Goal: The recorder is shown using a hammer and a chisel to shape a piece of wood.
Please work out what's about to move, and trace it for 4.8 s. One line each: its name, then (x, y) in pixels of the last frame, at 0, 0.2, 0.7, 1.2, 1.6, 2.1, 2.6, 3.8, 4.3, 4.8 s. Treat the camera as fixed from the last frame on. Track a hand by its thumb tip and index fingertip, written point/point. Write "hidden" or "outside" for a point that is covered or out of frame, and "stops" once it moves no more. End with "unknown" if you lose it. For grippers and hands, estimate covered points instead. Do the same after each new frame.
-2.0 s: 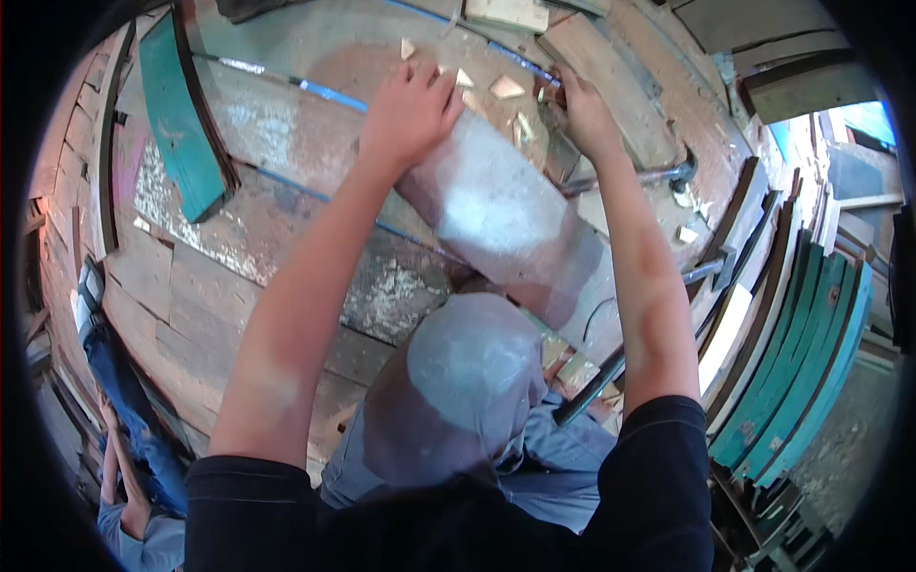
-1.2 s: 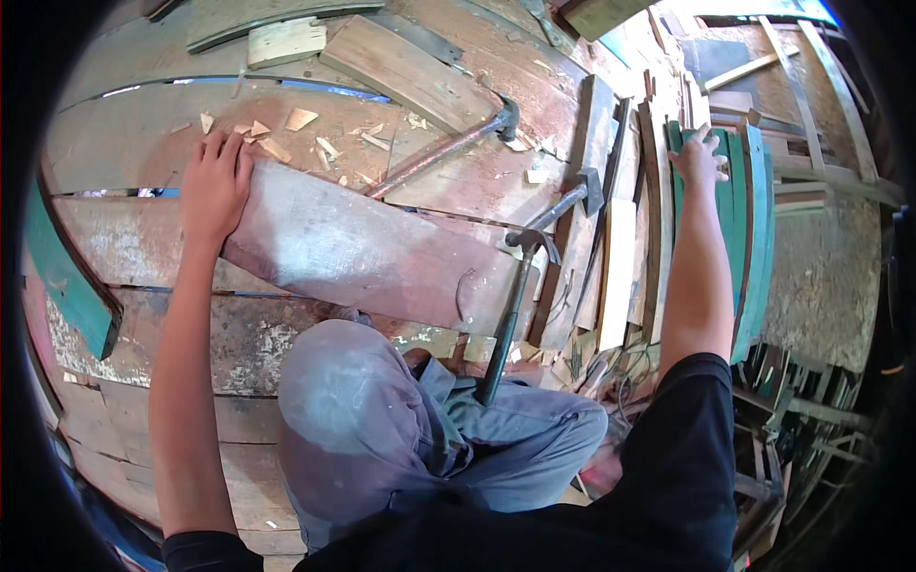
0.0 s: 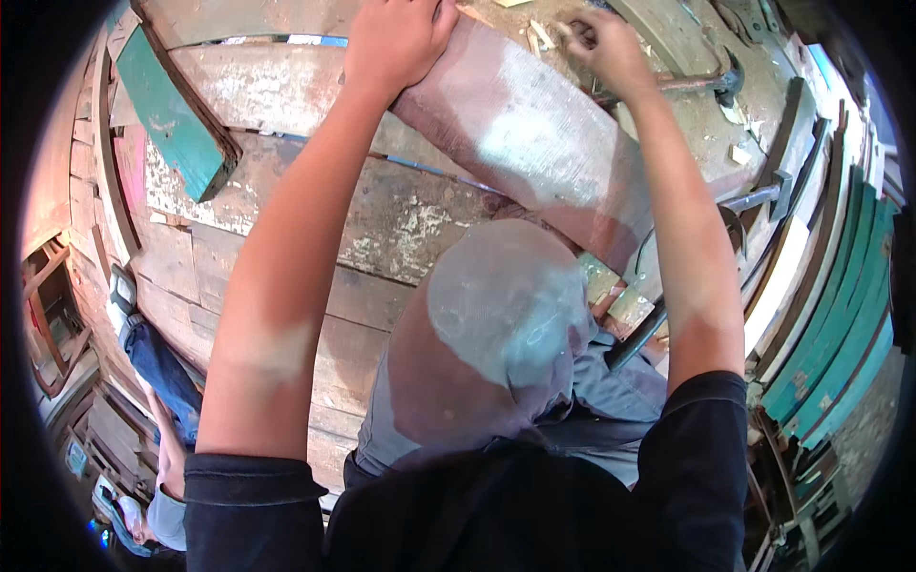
small bunch of wood chips: (541, 31) (541, 31) (532, 11) outside outside (704, 32) hidden hidden hidden hidden
left hand: outside (447, 3)/outside (445, 9)/outside (450, 11)/(441, 1) (451, 13)/outside (436, 19)/(429, 4) (448, 16)/(439, 5) stops
right hand: (569, 41)/(566, 22) (536, 43)/(536, 17) (539, 37)/(526, 13) (514, 9)/outside (532, 11)/outside (657, 46)/(637, 32) (660, 86)/(650, 93) (733, 102)/(745, 66) (551, 46)/(539, 33) (535, 56)/(531, 36)

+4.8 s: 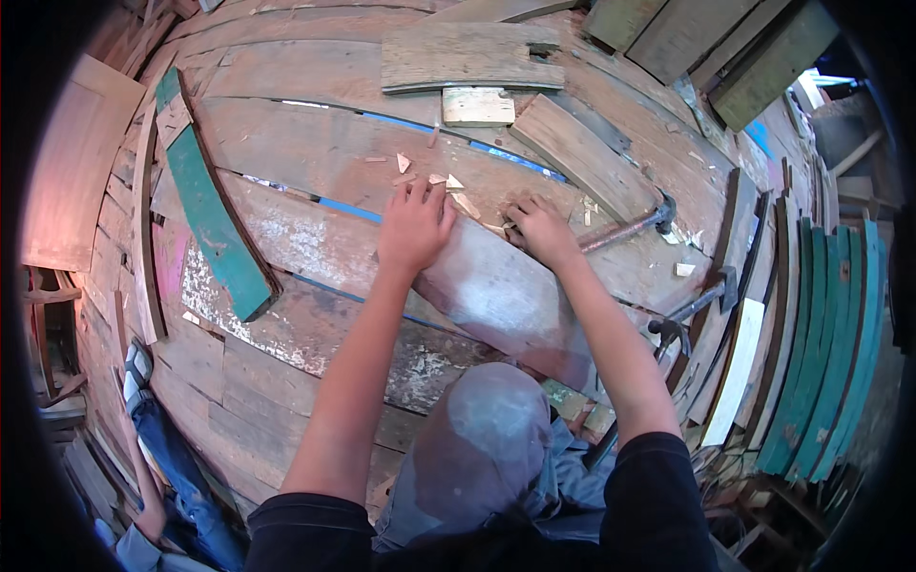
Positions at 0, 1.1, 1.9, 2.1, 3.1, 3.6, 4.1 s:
thick brown wooden block: (584, 157) (584, 157) (584, 157) (571, 145) (682, 141) (652, 117) (540, 174)
right hand: (510, 228)/(506, 211) (519, 229)/(510, 217) (656, 194)/(665, 157) (590, 198)/(611, 141) (728, 135)/(690, 118) (626, 150)/(640, 138) (560, 209)/(550, 162)

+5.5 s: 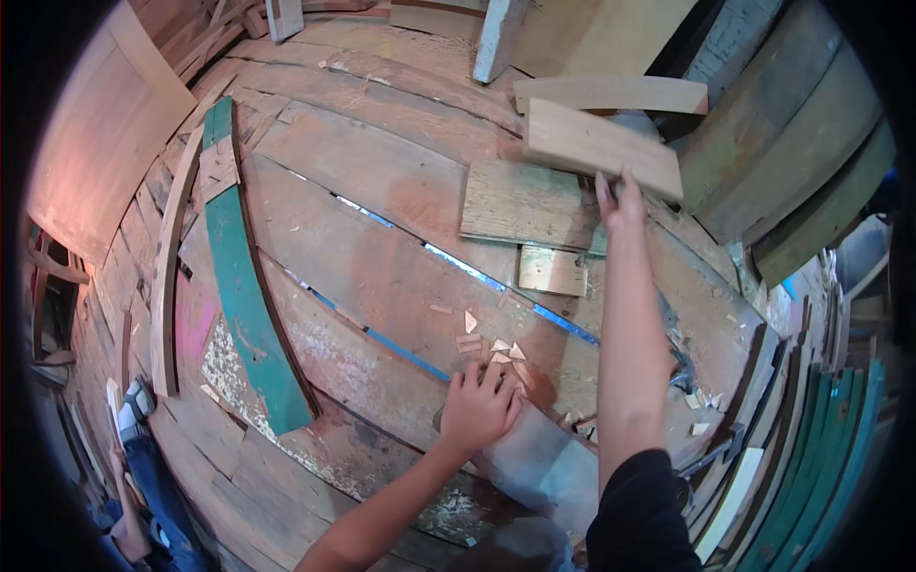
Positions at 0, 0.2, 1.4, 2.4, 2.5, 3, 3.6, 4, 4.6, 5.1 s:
thick brown wooden block: (601, 149) (580, 132) stops
handful of wood chips: (504, 350) (504, 350) hidden hidden hidden hidden hidden hidden (584, 393) (538, 371)
left hand: (512, 394)/(507, 380) (515, 396)/(510, 381) (463, 319)/(472, 293) (452, 330)/(464, 323) (460, 332)/(467, 321) (591, 377)/(604, 353) (475, 349)/(494, 344) (464, 329)/(472, 324) (449, 305)/(453, 298) (449, 282)/(449, 268)
right hand: (620, 162)/(617, 164) (623, 146)/(626, 151) (516, 366)/(509, 350) (488, 327)/(488, 322) (499, 325)/(497, 319) (583, 324)/(565, 322) (529, 350)/(529, 339) (558, 334)/(554, 338) (583, 399)/(586, 393) (538, 381)/(545, 368)

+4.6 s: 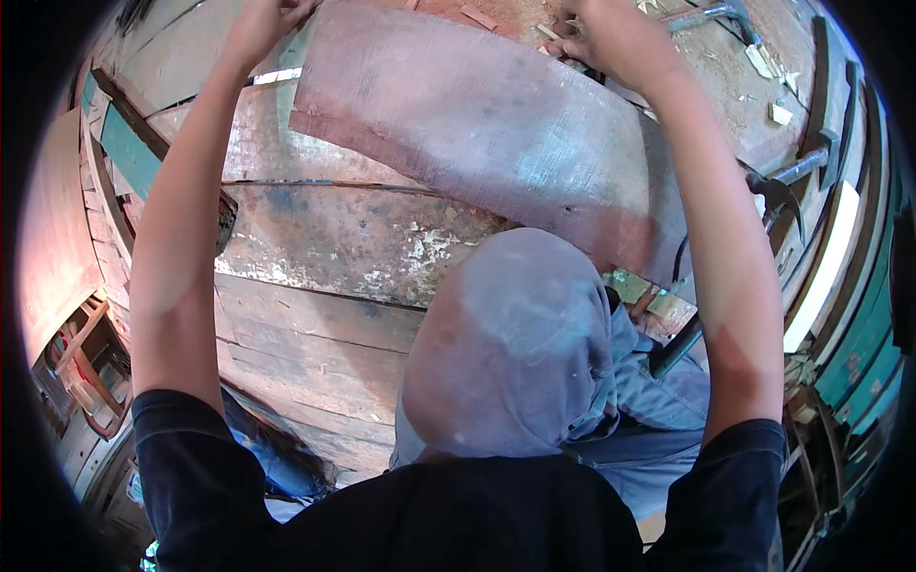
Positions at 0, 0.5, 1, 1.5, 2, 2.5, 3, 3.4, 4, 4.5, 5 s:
handful of wood chips: (570, 23) (483, 15) (617, 12) (618, 20) (691, 97) (700, 148) (723, 200) (738, 249) (858, 310) hidden hidden
left hand: outside outside outside (413, 4)/outside outside (619, 30)/(597, 26) (735, 275)/(756, 239) (799, 455)/(869, 321) (443, 89)/(474, 63) (566, 85)/(578, 71) (534, 116)/(531, 107)
right hand: (570, 30)/(574, 24) (487, 24)/(493, 8) outside outside/(596, 9) (697, 28)/(680, 64) (739, 101)/(723, 110) (724, 196)/(688, 124) (797, 238)/(794, 236) unknown

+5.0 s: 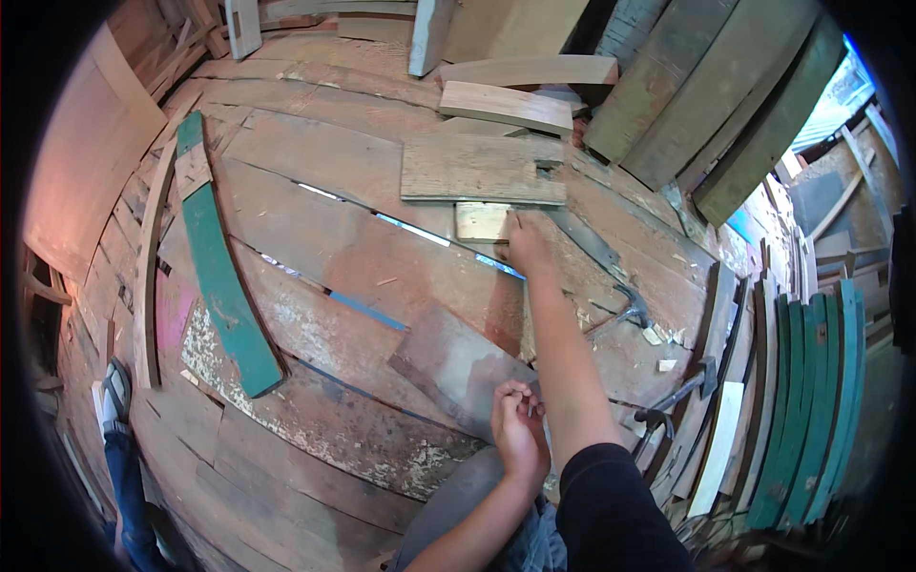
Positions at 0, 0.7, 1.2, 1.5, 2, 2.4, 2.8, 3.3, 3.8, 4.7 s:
small pale wood block: (484, 222) (766, 293) hidden hidden hidden hidden hidden hidden hidden hidden
wide notched wooden board: (481, 169) (481, 169) (481, 169) (472, 172) (432, 204) (333, 311) (345, 372) (338, 389) stops
pale planed wooden plank: (717, 448) (717, 448) (717, 448) (717, 448) (717, 448) (717, 448) (717, 448) (717, 448) (717, 448) (712, 470)
left hand: (518, 392)/(518, 388) (526, 391)/(525, 386) (475, 346)/(471, 318) (491, 357)/(484, 324) (455, 383)/(450, 356) (371, 468)/(356, 445) (350, 466)/(332, 443) (349, 460)/(330, 437) (290, 452)/(270, 424) (319, 471)/(308, 439)
right hand: (502, 247)/(512, 216) (728, 327)/(757, 297) (545, 239)/(554, 203) (543, 211)/(553, 177) (448, 242)/(481, 224) (321, 380)/(350, 355) (360, 459)/(375, 430) (546, 410)/(556, 399) (656, 490)/(676, 485) (717, 508)/(701, 483)

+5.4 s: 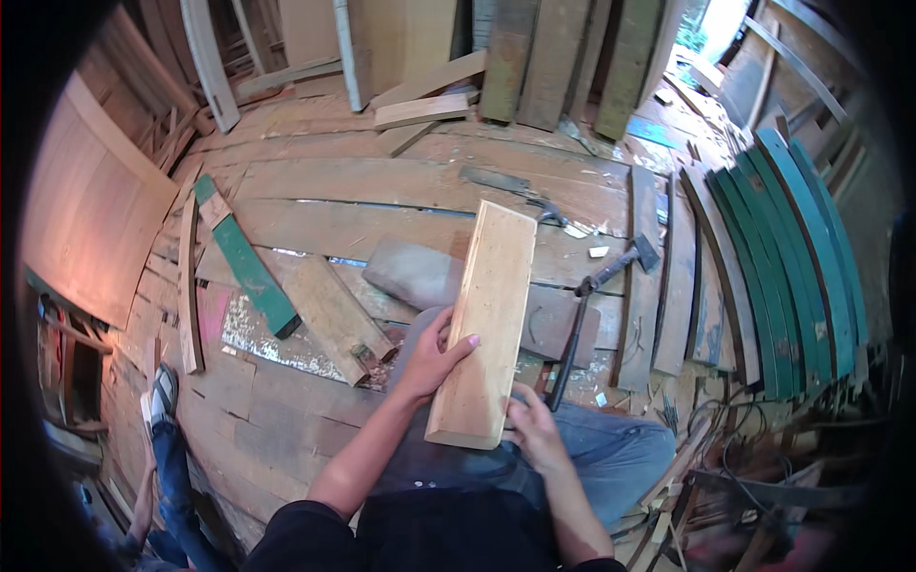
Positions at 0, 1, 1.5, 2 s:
pale planed wooden plank: (484, 326) (880, 391) (698, 173) (477, 108)
left hand: (479, 338)/(468, 309) (336, 296)/(321, 283) (337, 304)/(321, 287) (342, 318)/(322, 298)

